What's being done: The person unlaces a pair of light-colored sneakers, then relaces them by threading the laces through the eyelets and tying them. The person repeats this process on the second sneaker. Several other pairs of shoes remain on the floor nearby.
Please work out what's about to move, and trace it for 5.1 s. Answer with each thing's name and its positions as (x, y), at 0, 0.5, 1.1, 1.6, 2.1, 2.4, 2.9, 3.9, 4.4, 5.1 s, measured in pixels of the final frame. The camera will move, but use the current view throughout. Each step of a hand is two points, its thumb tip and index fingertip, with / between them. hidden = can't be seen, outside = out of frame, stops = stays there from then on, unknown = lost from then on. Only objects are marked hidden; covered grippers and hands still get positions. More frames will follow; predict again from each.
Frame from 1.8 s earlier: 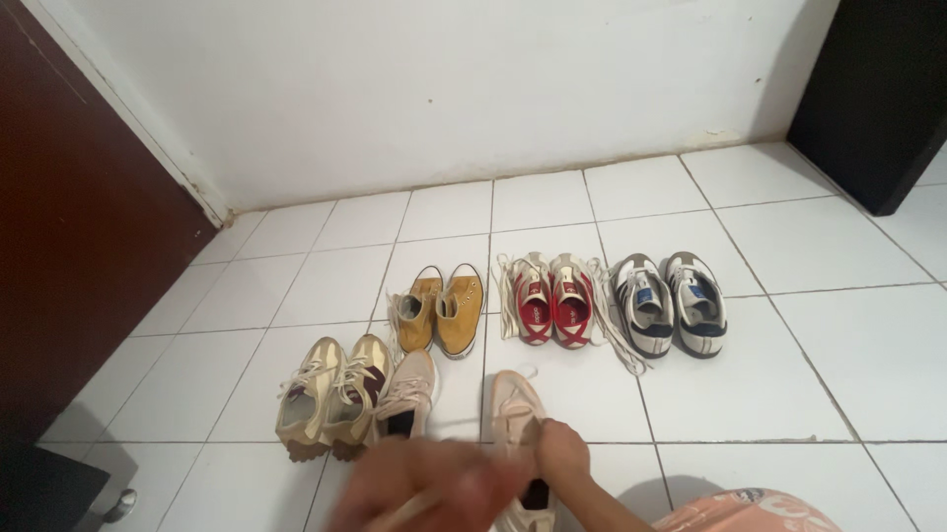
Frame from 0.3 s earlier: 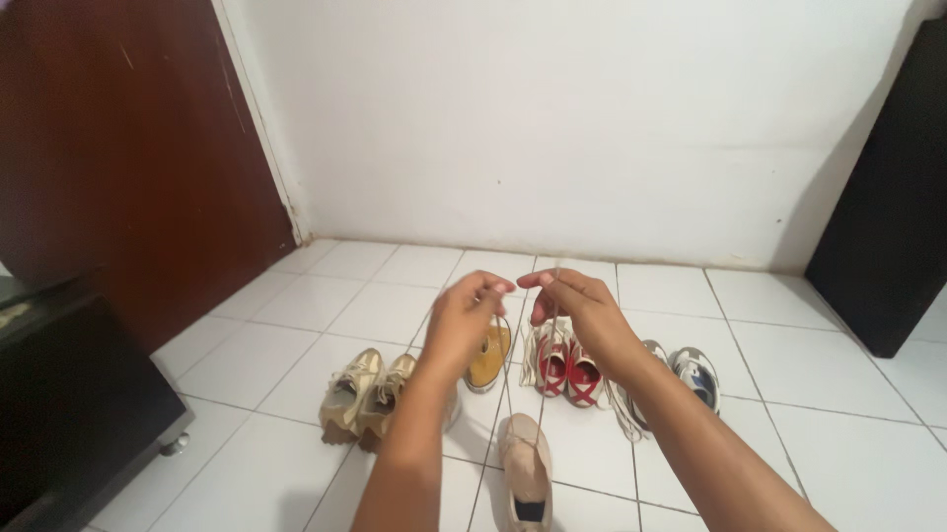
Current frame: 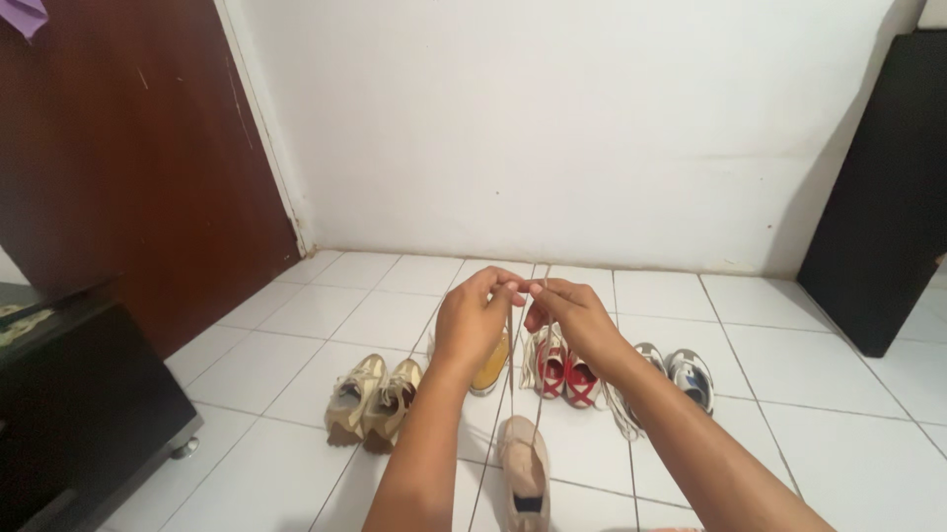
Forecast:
pale pink sneaker: (522, 471) (522, 471) (513, 456) (514, 452) (505, 449) (494, 442) (491, 436) (497, 432) (491, 435) (509, 449)
pale pink shoelace: (515, 369) (517, 387) (501, 427) (504, 431) (493, 439) (479, 443) (483, 437) (488, 427) (520, 443) (496, 362)
left hand: (511, 283)/(518, 287) (517, 358)/(522, 361) (449, 408)/(471, 414) (498, 442)/(482, 439) (495, 454)/(483, 449) (488, 447)/(477, 437) (480, 446)/(469, 430) (485, 450)/(478, 431) (472, 415)/(467, 411) (467, 271)/(484, 273)
right hand: (533, 287)/(518, 300) (529, 320)/(518, 331) (516, 437)/(514, 430) (507, 434)/(509, 439) (500, 456)/(496, 454) (494, 479)/(491, 476) (503, 452)/(499, 435) (507, 436)/(505, 416) (529, 460)/(532, 459) (539, 269)/(523, 269)

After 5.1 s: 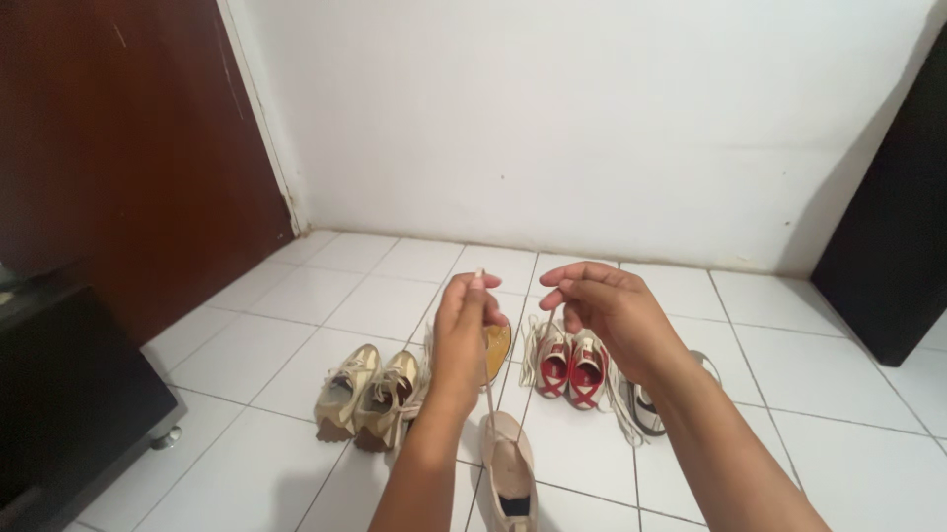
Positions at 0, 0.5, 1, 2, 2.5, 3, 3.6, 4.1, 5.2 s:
pale pink shoelace: (509, 399) (534, 428) (540, 479) (495, 449) (529, 448) (519, 446) (518, 447) (532, 410) (551, 436)
left hand: (476, 284)/(496, 286) (519, 268)/(547, 264) (485, 304)/(489, 302) (499, 468)/(488, 448) (497, 474)/(490, 459) (494, 477)/(485, 465) (496, 473)/(491, 471) (473, 389)/(474, 389) (549, 299)/(564, 267)
right hand: (568, 285)/(547, 284) (594, 300)/(562, 296) (605, 322)/(590, 319) (497, 445)/(497, 437) (524, 417)/(531, 407) (527, 493)/(523, 475) (530, 485)/(526, 481) (578, 363)/(565, 364) (606, 295)/(579, 286)

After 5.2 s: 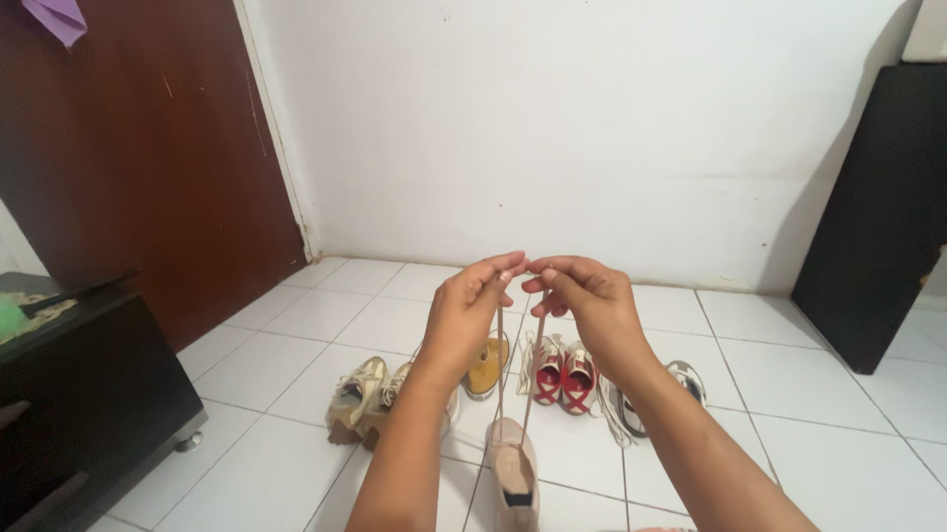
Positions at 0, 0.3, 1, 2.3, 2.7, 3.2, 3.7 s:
pale pink shoelace: (516, 387) (517, 399) (498, 394) (487, 432) stops
left hand: (507, 275)/(521, 256) (505, 278)/(516, 263) (385, 332)/(369, 309) (486, 439)/(481, 440) stops
right hand: (549, 274)/(532, 270) (556, 277)/(542, 274) (604, 315)/(603, 312) (491, 433)/(492, 431) stops

